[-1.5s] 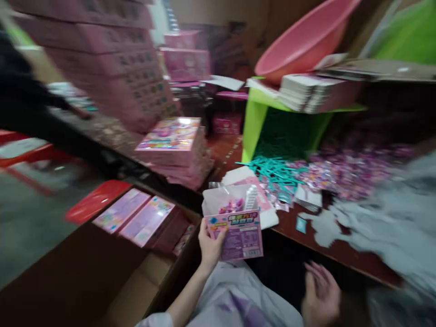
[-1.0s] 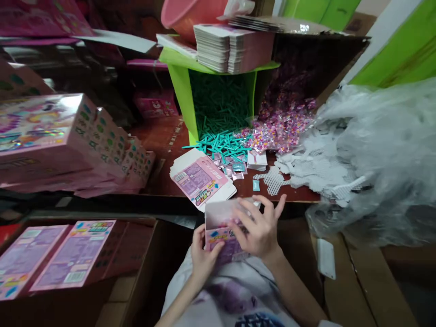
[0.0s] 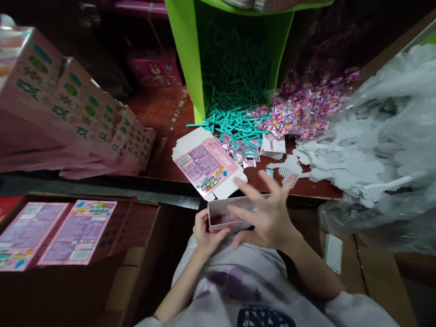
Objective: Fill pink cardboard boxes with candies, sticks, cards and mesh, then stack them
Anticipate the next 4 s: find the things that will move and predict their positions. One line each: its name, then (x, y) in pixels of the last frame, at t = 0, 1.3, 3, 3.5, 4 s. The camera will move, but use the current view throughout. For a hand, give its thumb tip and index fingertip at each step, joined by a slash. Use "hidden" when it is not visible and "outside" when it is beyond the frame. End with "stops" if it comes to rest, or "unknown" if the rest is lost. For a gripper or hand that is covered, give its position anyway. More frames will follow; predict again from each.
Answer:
pink cardboard box: hidden (207, 252) outside stops
pink cardboard box: (206, 164) (206, 164) (206, 164) (216, 141) (249, 190)
right hand: (232, 231)/(239, 209) (224, 215)/(223, 211) unknown

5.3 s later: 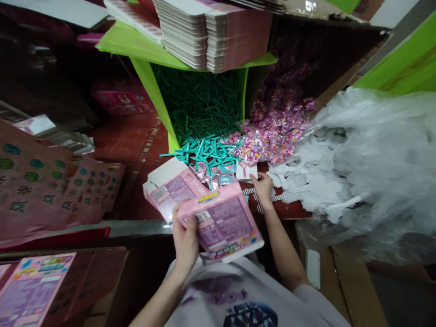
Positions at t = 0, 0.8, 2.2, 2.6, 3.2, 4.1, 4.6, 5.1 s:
pink cardboard box: (221, 223) (185, 200) (226, 234) stops
pink cardboard box: (174, 189) (174, 189) (163, 200) stops
pile of flat pink boxes: (172, 193) (172, 193) (165, 203) stops
white and pink card: (247, 172) (260, 175) (231, 210) hidden hidden hidden hidden hidden
bag of colorful candies: hidden hidden hidden hidden hidden (318, 184) (269, 214) (278, 212)
white mesh piece: (263, 196) (263, 196) (263, 196) (263, 196) (263, 196) (263, 196) (263, 194) (283, 195)
left hand: (191, 215)/(194, 206) (194, 230)/(194, 223) (155, 232)/(153, 233) (214, 190)/(215, 180) (206, 158)/(201, 157) (198, 150)/(195, 149) unknown
right hand: (254, 176)/(258, 175) (270, 178)/(269, 178) (237, 212)/(237, 212) (278, 189)/(279, 185) (304, 174)/(316, 172) (342, 173)/(336, 171) (264, 214)/(266, 203) (298, 206)/(295, 205)

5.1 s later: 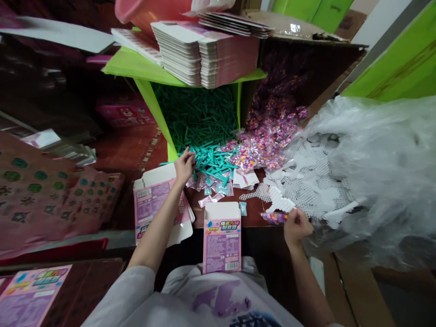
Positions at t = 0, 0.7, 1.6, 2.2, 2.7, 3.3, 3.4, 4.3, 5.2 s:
pink cardboard box: (222, 241) (222, 241) (222, 241) (222, 241) (227, 248) (228, 246) (228, 246) (230, 253) (230, 254)
teal stick: (189, 156) (215, 208) hidden hidden hidden hidden hidden hidden hidden
bag of colorful candies: (275, 217) (263, 208) (235, 200) (227, 214) hidden hidden hidden hidden hidden
white mesh piece: (279, 200) (270, 187) (233, 199) (206, 208) (211, 208) (229, 223) (229, 223) hidden hidden
left hand: (190, 154)/(192, 153) (221, 212)/(219, 214) unknown
right hand: (293, 211)/(291, 210) (287, 192)/(280, 193) (247, 184)/(242, 191) (229, 198)/(228, 197) (221, 229)/(222, 225) (237, 220)/(236, 220) (235, 221)/(235, 222) unknown

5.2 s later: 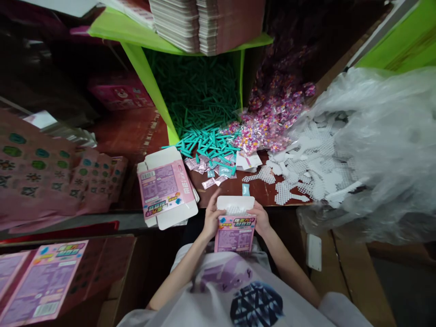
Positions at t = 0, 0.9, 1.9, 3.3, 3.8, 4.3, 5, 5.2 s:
pink cardboard box: (235, 227) (232, 229) (225, 232) hidden hidden hidden hidden hidden
pink cardboard box: (166, 187) (166, 187) (166, 187) (167, 191) (162, 189) (177, 180) (225, 223) (227, 225)
left hand: (225, 208)/(224, 194) (231, 209)/(227, 206) (221, 215)/(224, 216) (52, 227)/(13, 232) (157, 193)/(143, 184) (144, 186)/(166, 181) (207, 194)/(211, 191) (214, 193)/(214, 194)
right hand: (247, 212)/(244, 201) (242, 213)/(239, 204) (243, 214)/(242, 213) (192, 187)/(190, 184) (183, 186)/(181, 180) (190, 186)/(195, 174) (238, 189)/(235, 187) (238, 188)/(237, 190)

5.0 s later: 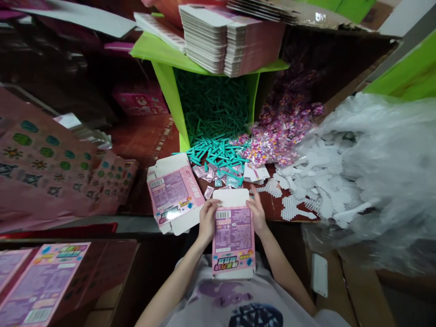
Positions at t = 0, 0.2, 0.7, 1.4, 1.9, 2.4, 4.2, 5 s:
pink cardboard box: (233, 236) (235, 238) (236, 239) (260, 239) hidden hidden (245, 236) (245, 236)
white and pink card: (255, 172) (255, 172) (255, 172) (257, 171) (258, 172) (245, 203) hidden hidden
left hand: (216, 204)/(220, 201) (223, 203)/(222, 204) (226, 205)/(223, 202) (243, 219)/(241, 209) unknown
right hand: (247, 201)/(244, 199) (248, 200)/(246, 201) (245, 204)/(247, 206) (265, 175)/(270, 174) (270, 173)/(268, 180) (255, 199)/(254, 199) unknown

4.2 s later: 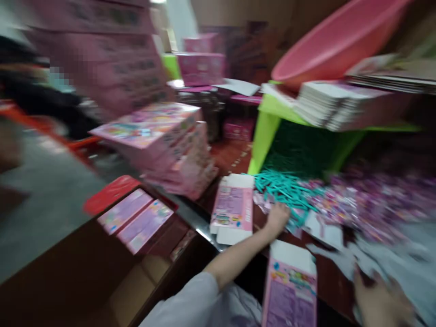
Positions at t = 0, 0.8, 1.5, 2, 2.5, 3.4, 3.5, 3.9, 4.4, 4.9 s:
pink cardboard box: (291, 289) (291, 289) (291, 289) (291, 289) (291, 289) (297, 299) (298, 300) (299, 299) (302, 300) (303, 301)
teal stick: hidden (306, 234) (315, 257) (317, 257) (296, 260) hidden hidden hidden hidden hidden
bag of colorful candies: hidden hidden hidden hidden hidden (363, 209) (370, 209) (376, 217) (382, 237) (296, 233)
white mesh piece: hidden (416, 261) (403, 222) (397, 201) (360, 198) (357, 188) (373, 187) (384, 189) (374, 213) (306, 235)
left hand: (286, 214)/(286, 213) (304, 244)/(302, 244) (308, 260)/(309, 261) (316, 256)/(318, 246) (294, 255)/(298, 253) (296, 259)/(296, 262) (296, 258)/(296, 261) (294, 256)/(295, 259) (292, 253)/(294, 250) (290, 230)/(288, 223)

